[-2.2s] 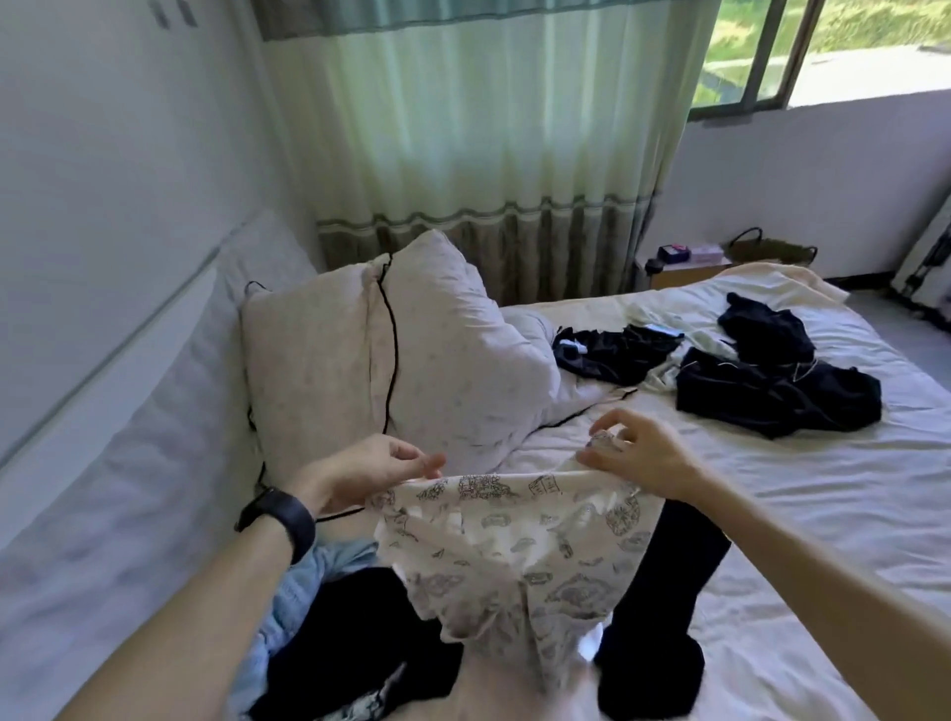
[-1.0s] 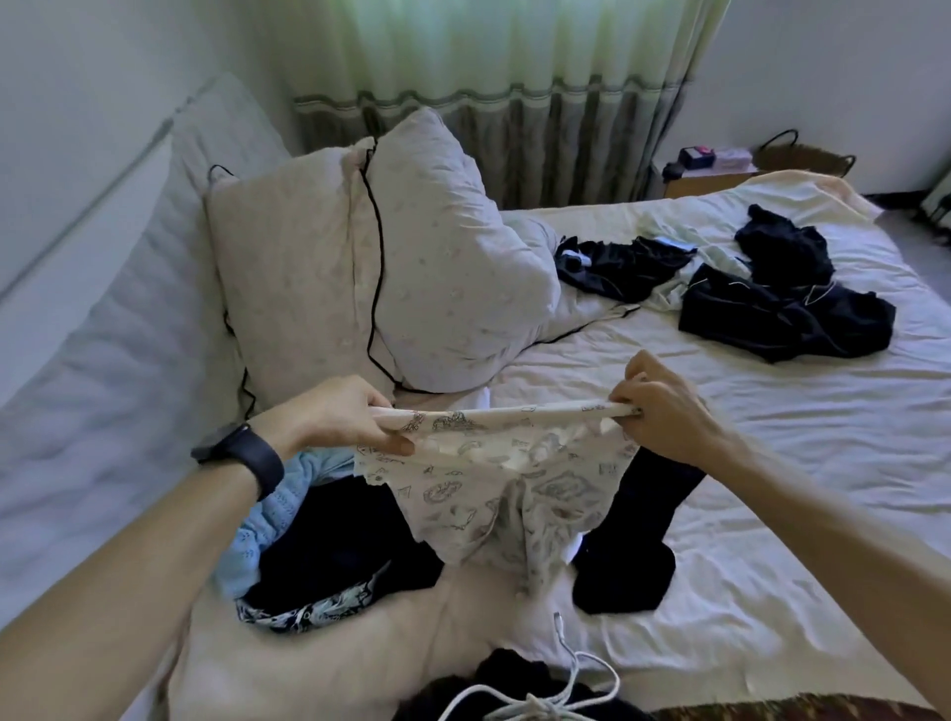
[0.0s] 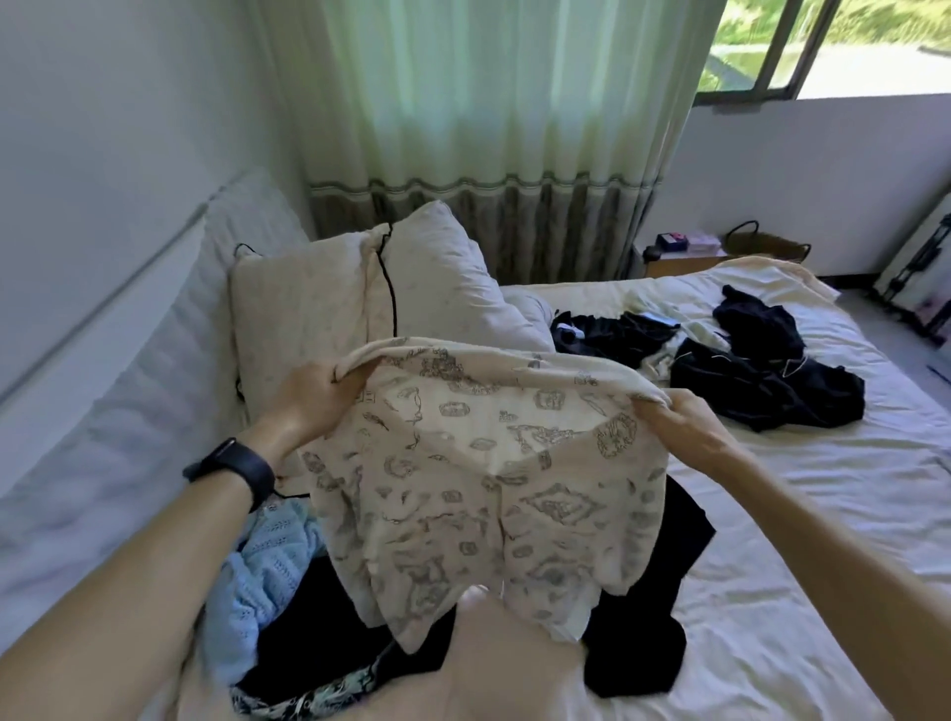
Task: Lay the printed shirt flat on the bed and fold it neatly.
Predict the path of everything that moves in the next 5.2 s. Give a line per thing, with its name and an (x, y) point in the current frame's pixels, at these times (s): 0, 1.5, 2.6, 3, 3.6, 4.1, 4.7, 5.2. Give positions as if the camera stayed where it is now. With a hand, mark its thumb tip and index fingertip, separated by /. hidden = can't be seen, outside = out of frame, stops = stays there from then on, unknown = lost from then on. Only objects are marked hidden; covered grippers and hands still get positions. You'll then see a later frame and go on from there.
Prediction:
white printed long-sleeve shirt: (490, 498) outside (506, 619) (501, 589) (506, 603) (515, 576) (548, 566) (537, 579)
black garment with gold print: (654, 587) (654, 587) (654, 587) (654, 587) (654, 587) (654, 587) (704, 471) (675, 516)
left hand: (375, 355)/(381, 386) outside (435, 505)/(419, 522) (425, 490)/(418, 509) (512, 521)/(502, 502) (571, 539)/(562, 508) (578, 538)/(567, 509) (579, 538)/(569, 508)
right hand: (632, 400)/(651, 440) outside (566, 512)/(584, 520) (558, 481)/(579, 502) (605, 549)/(604, 547) (636, 509)/(645, 514) (750, 526)/(747, 517) (758, 592)/(747, 579)

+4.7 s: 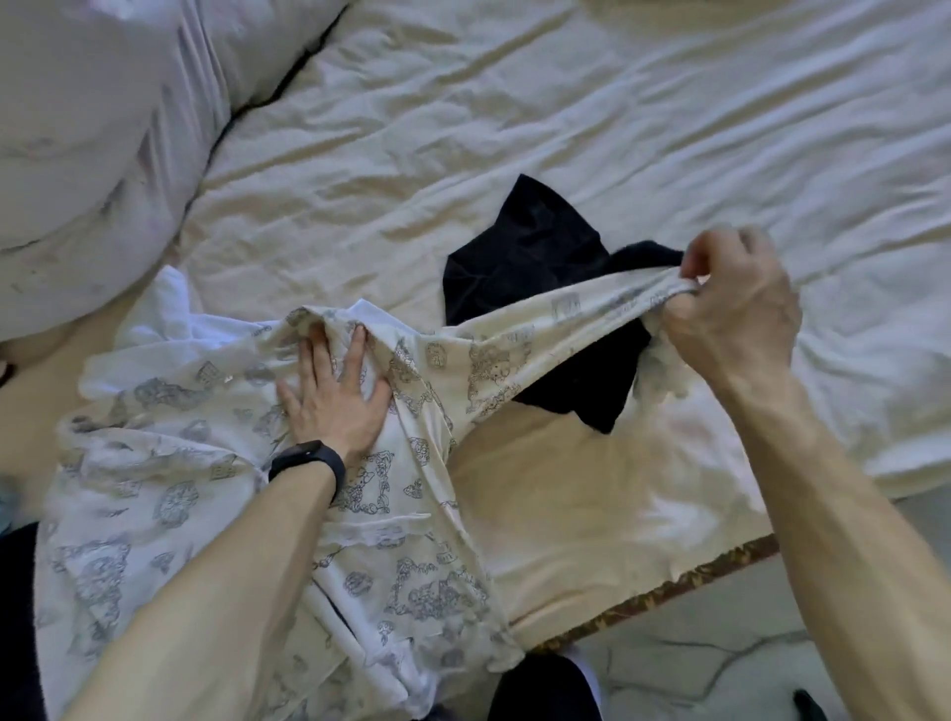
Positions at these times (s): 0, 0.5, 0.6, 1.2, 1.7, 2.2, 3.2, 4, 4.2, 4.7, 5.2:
white printed long-sleeve shirt: (282, 528) (292, 521) (292, 522) (323, 500) (352, 483) (417, 472) (390, 481) (296, 527) (274, 542) (287, 553) (293, 585)
black garment with gold print: (550, 290) (551, 264) (551, 264) (551, 264) (551, 264) (562, 268) (539, 213) stops
left hand: (383, 373)/(354, 325) (386, 373)/(358, 322) (387, 374)/(362, 327) (409, 362)/(404, 314) (491, 321)/(470, 337) (575, 298)/(569, 256) (526, 317)/(512, 309) (383, 502)/(351, 456) (344, 554)/(304, 509) outside outside
right hand: (687, 290)/(682, 270) (684, 362)/(668, 340) (677, 367)/(667, 341) (811, 208)/(835, 232) (685, 307)/(696, 321) (723, 325)/(719, 312) (779, 328)/(802, 324) (516, 359)/(537, 313) (461, 441)/(485, 379) (452, 692)/(491, 657) (537, 680)/(549, 677)

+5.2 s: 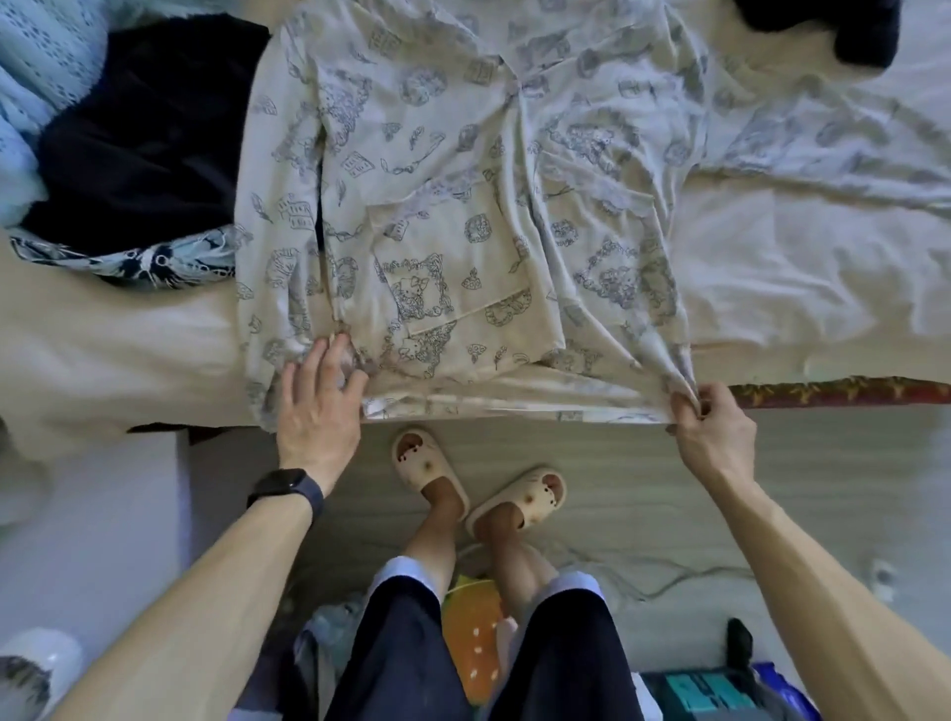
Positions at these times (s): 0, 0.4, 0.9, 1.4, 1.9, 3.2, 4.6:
white printed long-sleeve shirt: (498, 208) (515, 205) (513, 196) (519, 228) (510, 211) (495, 206) (495, 206)
left hand: (341, 407)/(349, 391) (326, 449)/(308, 431) (395, 397)/(398, 375) (317, 463)/(316, 451) (443, 404)/(436, 374) (494, 304)/(487, 234) (665, 142)/(664, 111)
right hand: (678, 393)/(682, 401) (702, 410)/(717, 392) (685, 383)/(681, 353) (715, 428)/(720, 419) (595, 414)/(617, 378) (523, 305)/(539, 234) (857, 153)/(890, 166)

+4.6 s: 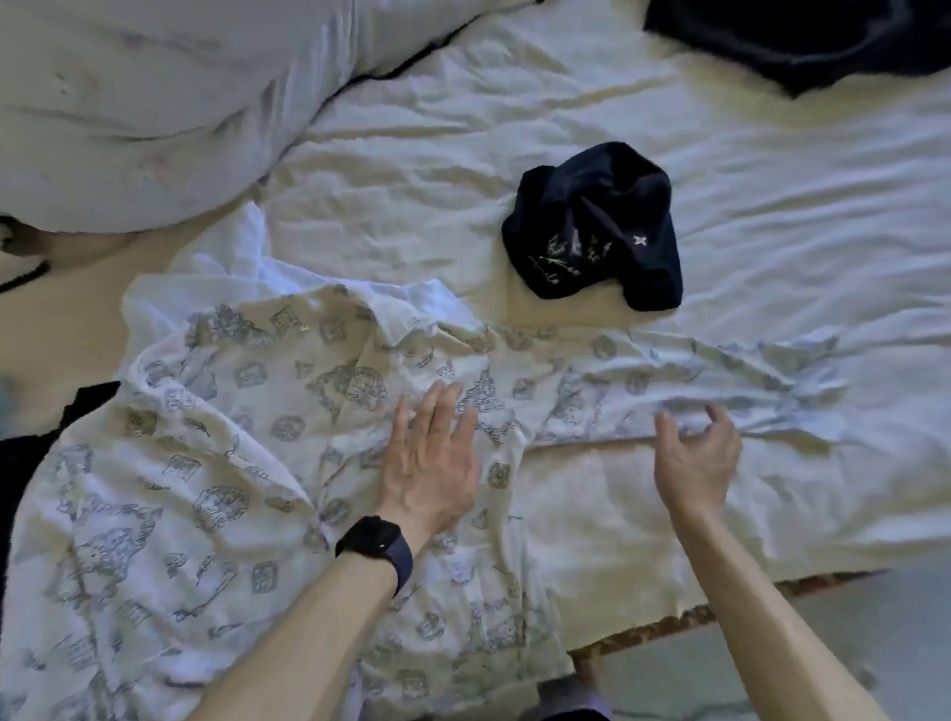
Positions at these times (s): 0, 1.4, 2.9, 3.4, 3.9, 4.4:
white printed long-sleeve shirt: (305, 528) (503, 508) (330, 534) (316, 541) (298, 533) (320, 518)
left hand: (471, 451)/(470, 407) (866, 327)/(845, 322) (410, 460)/(385, 419) (423, 372)/(413, 387) (443, 357)/(415, 372) (474, 337)/(448, 310)
right hand: (664, 414)/(704, 408) (805, 402)/(810, 416) (516, 456)/(492, 483) (514, 491)/(527, 487) (476, 462)/(475, 485) (515, 434)/(490, 446)

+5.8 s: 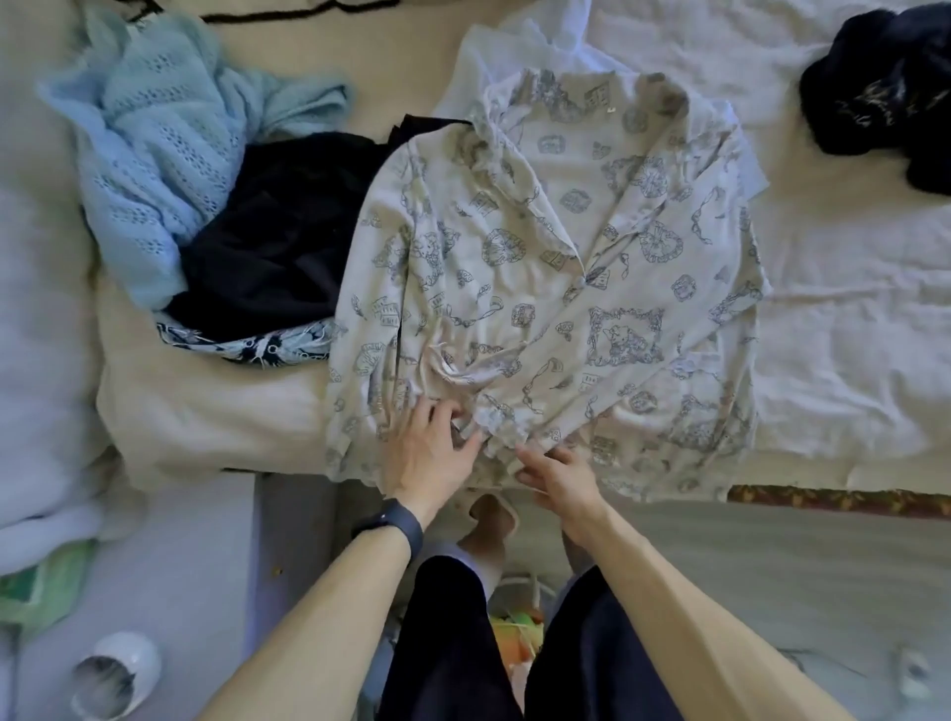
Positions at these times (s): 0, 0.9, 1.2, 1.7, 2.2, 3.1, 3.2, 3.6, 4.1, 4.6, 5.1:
white printed long-sleeve shirt: (565, 297) (552, 311) (563, 311) (570, 296) (452, 276) (388, 266) (403, 263) (479, 273) (434, 281) (531, 292) (594, 314)
left hand: (479, 426)/(458, 416) (382, 449)/(334, 449) (296, 440)/(282, 440) (18, 353)/(34, 343) (143, 409)/(168, 399) outside outside (120, 322)/(118, 356) outside (629, 403)/(622, 388) (510, 400)/(516, 356)
right hand: (514, 446)/(518, 447) (526, 418)/(538, 404) (506, 412)/(502, 358) (512, 403)/(501, 367) (256, 259)/(275, 257) (252, 366)/(234, 339) (237, 324)/(231, 307) (223, 249)/(228, 230) (215, 228)/(217, 187) (615, 287)/(593, 325) (719, 430)/(728, 428)

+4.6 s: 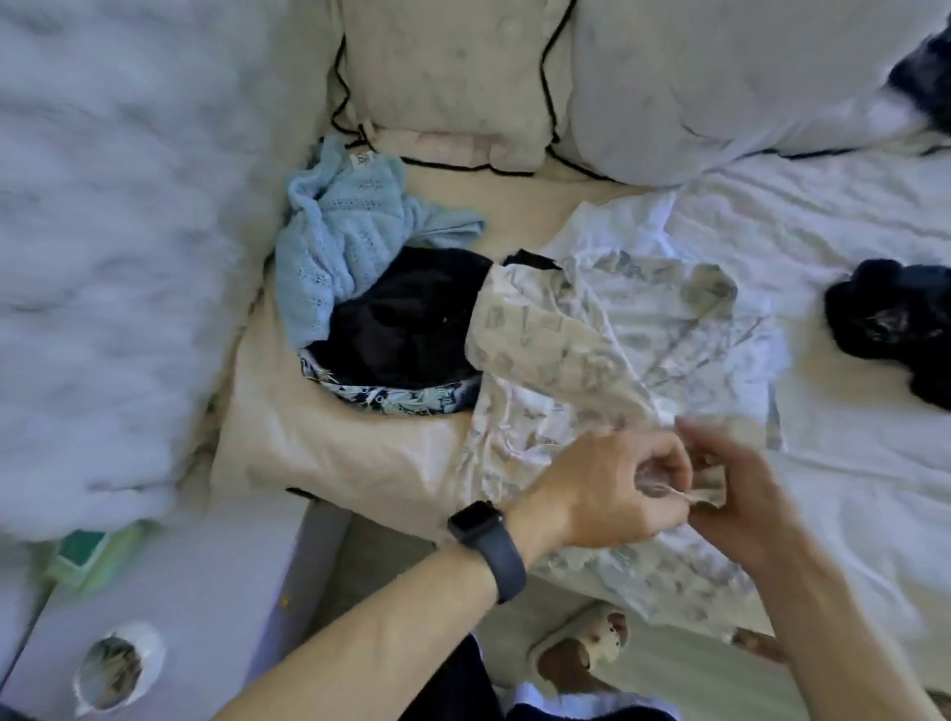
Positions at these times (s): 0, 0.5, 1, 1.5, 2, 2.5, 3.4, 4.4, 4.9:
white printed long-sleeve shirt: (624, 409) (639, 434) (631, 416) (595, 397) (590, 389) (606, 392) (620, 406) (628, 432) (632, 447)
left hand: (687, 505)/(685, 491) (556, 488)/(567, 452) (510, 360)/(509, 351) (474, 368)/(470, 363) (473, 355)/(472, 351) (501, 346)/(491, 353) (616, 426)/(615, 359) (457, 553)/(446, 551) (451, 583)/(440, 585)
right hand: (683, 420)/(664, 443) (735, 564)/(742, 565) (575, 320)/(591, 307) (557, 267)/(562, 274) (549, 260)/(547, 255) (542, 257)/(541, 248) (724, 522)/(724, 524) (749, 641)/(749, 645) (779, 665)/(773, 665)

